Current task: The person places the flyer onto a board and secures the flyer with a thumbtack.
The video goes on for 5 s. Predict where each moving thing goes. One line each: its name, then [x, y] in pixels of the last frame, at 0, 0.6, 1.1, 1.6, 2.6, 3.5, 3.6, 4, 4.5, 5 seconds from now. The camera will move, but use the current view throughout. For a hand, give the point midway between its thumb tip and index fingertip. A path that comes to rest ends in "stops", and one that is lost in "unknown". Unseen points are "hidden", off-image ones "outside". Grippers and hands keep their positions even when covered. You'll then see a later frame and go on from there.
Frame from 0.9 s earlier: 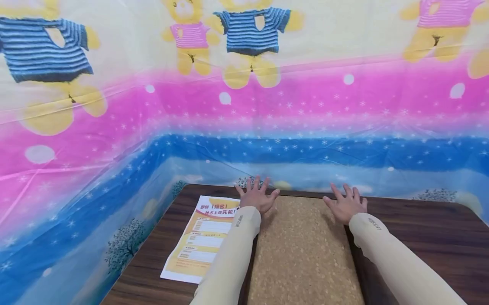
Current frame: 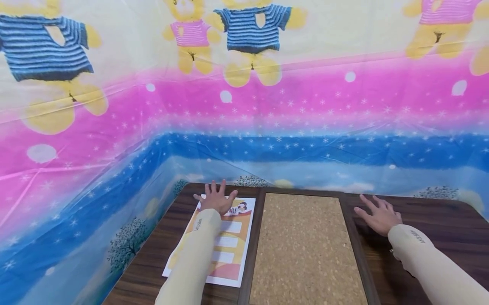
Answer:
orange and white printed flyer: [212, 240] [212, 240] [212, 240] [212, 240] [214, 238] [208, 236] [208, 234] [205, 226] [216, 220] [248, 218]
small metal thumbtack: [391, 251] [391, 251] [391, 251] [389, 247] [389, 248] [388, 248] [388, 248] [391, 245] [389, 236] [382, 231]
left hand: [227, 184] [198, 198] [191, 218] [193, 225] [192, 224] [180, 219] [179, 217] [176, 211] [185, 205] [213, 203]
right hand: [349, 200] [362, 210] [373, 227] [377, 242] [377, 244] [378, 244] [378, 244] [381, 240] [379, 232] [373, 228]

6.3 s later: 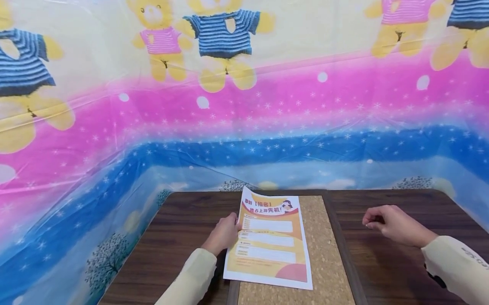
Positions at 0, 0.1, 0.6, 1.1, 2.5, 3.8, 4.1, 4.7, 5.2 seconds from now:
orange and white printed flyer: [269, 237] [272, 238] [285, 243] stops
small metal thumbtack: [364, 225] [364, 225] [358, 222] [341, 215] [297, 206] [292, 203] stops
left hand: [237, 221] [240, 221] [251, 226] [253, 229] [252, 233] stops
right hand: [356, 223] [355, 222] [349, 220] [332, 213] [291, 204] [285, 200] stops

